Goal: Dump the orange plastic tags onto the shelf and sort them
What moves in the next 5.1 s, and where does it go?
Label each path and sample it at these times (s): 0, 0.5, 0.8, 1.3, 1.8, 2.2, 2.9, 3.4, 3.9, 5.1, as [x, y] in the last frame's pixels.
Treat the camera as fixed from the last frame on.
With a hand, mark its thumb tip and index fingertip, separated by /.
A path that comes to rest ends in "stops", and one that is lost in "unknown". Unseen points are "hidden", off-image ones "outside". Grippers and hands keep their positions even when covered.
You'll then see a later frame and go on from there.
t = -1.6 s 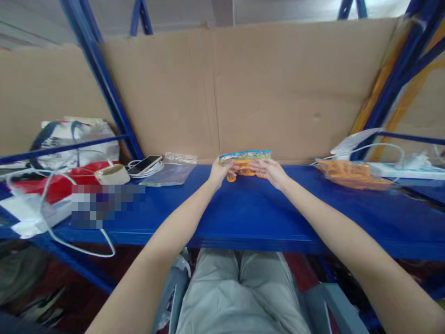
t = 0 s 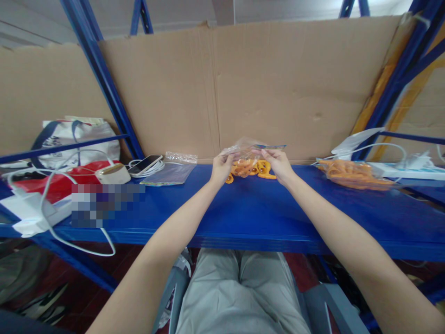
clear plastic bag with colorful header: [250, 151] [253, 141] [245, 145] [246, 164] [243, 168] [249, 172] [249, 177] [257, 167] [264, 162] [254, 169]
left hand: [237, 150]/[238, 153] [226, 144]/[233, 141] [227, 144]/[227, 147] [234, 157]/[232, 162] [230, 160]/[227, 165] [234, 160]/[230, 166] [223, 156]/[225, 161] [246, 162]/[238, 170] [245, 166]/[240, 168] unknown
right hand: [255, 148]/[252, 153] [275, 137]/[264, 135] [259, 148]/[261, 158] [257, 164]/[263, 159] [259, 159]/[263, 162] [265, 155]/[270, 161] [265, 158]/[267, 164] [279, 153]/[277, 159] [287, 153]/[285, 157] [273, 154]/[273, 161]

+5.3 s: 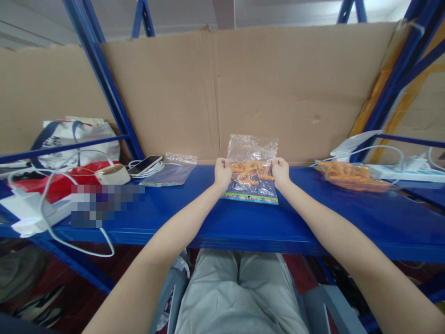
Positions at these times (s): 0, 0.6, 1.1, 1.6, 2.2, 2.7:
clear plastic bag with colorful header: [251, 170] [255, 166] [263, 162] [263, 157] [257, 148] [261, 151]
left hand: [227, 161]/[227, 162] [233, 157]/[230, 163] [247, 168]/[238, 173] [228, 152]/[231, 161] [246, 169]/[243, 175] [241, 168]/[237, 145]

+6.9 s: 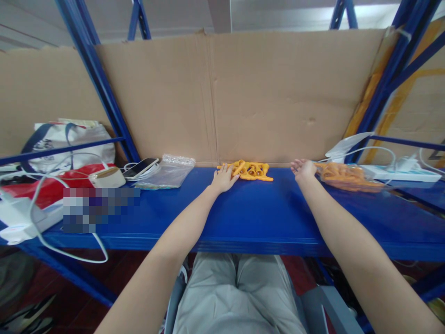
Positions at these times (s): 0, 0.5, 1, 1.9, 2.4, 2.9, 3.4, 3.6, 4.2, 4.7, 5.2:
clear plastic bag with colorful header: [346, 174] [346, 174] [345, 173] [271, 151] [256, 161] [250, 162] [252, 163] [253, 163] [258, 161] [263, 158] [263, 157]
bunch of orange plastic tags: [342, 173] [342, 173] [344, 172] [265, 150] [253, 160] [250, 162] [252, 162] [252, 162] [257, 165] stops
left hand: [239, 175]/[233, 167] [237, 178]/[235, 167] [237, 176]/[237, 164] [235, 169]/[232, 156] [234, 169]/[237, 157] [233, 167]/[240, 157] [239, 167]/[244, 165] [242, 166]/[246, 165] [243, 162]/[242, 168] [245, 156]/[248, 157] [250, 156]/[249, 154]
right hand: [299, 162]/[300, 158] [327, 173]/[315, 165] [321, 163]/[309, 161] [270, 146]/[263, 152] [270, 149]/[270, 164] [254, 170]/[253, 154] [256, 166]/[252, 158] [259, 162]/[256, 163] [268, 159]/[270, 161] [274, 156]/[273, 156] [274, 155]/[273, 156]

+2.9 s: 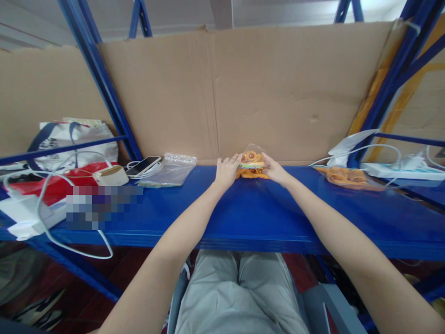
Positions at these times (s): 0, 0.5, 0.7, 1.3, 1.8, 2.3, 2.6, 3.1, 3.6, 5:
clear plastic bag with colorful header: [252, 160] [254, 161] [255, 161] [260, 159] [265, 156] [265, 155] [265, 155] [265, 151] [259, 156] [260, 139]
bunch of orange plastic tags: [252, 160] [254, 160] [255, 160] [259, 163] [261, 161] [262, 161] [262, 161] [263, 156] [257, 163] [259, 166]
left hand: [235, 165]/[241, 155] [241, 166]/[246, 163] [244, 165]/[248, 163] [245, 160]/[244, 166] [247, 154]/[250, 155] [252, 154]/[251, 152] [249, 151]/[252, 154] [252, 150]/[255, 153] [249, 153]/[248, 154] [238, 117]/[244, 121]
right hand: [257, 168]/[255, 152] [258, 164]/[255, 156] [261, 160]/[258, 161] [270, 157]/[272, 159] [276, 154]/[275, 154] [276, 153]/[276, 154] [273, 153]/[273, 154] [269, 149]/[268, 147] [266, 149]/[267, 154] [277, 138]/[268, 132]

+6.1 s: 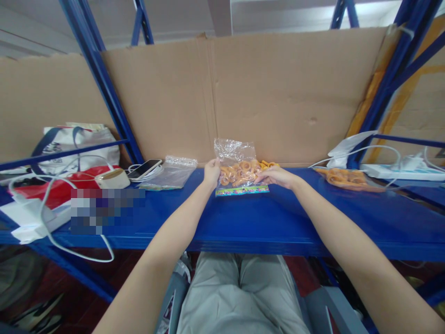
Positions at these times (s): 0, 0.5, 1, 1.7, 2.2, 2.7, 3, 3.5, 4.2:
clear plastic bag with colorful header: [238, 168] [244, 171] [245, 181] [247, 178] [251, 167] [263, 150] [263, 143] [263, 147] [259, 155]
left hand: [219, 156]/[223, 161] [226, 156]/[228, 167] [227, 160]/[226, 167] [224, 158]/[224, 165] [219, 152]/[225, 166] [226, 155]/[230, 167] [251, 169]/[249, 182] [243, 172]/[242, 171] [246, 173]/[261, 166]
right hand: [253, 175]/[256, 178] [257, 162]/[263, 164] [255, 168]/[264, 169] [259, 160]/[265, 163] [266, 155]/[275, 160] [277, 148]/[285, 152] [277, 147]/[286, 152] [279, 150]/[286, 153] [277, 149]/[281, 154]

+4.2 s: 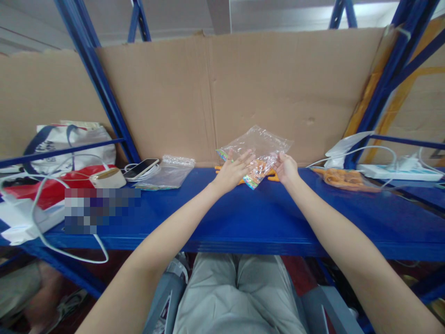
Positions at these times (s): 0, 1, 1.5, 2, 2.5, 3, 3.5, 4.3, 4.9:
clear plastic bag with colorful header: [256, 155] [189, 166] [168, 170] stops
clear plastic bag of orange tags: [346, 179] [346, 179] [346, 179] [346, 179] [346, 179] [344, 179] [341, 175] [257, 165] [252, 160]
right hand: [275, 149]/[279, 155] [261, 170]/[261, 168] [260, 179]/[252, 176] [269, 168]/[269, 171] [316, 175]/[312, 167] [333, 172]/[315, 166] [322, 162]/[312, 161] [272, 149]/[261, 160] [270, 149]/[258, 153]

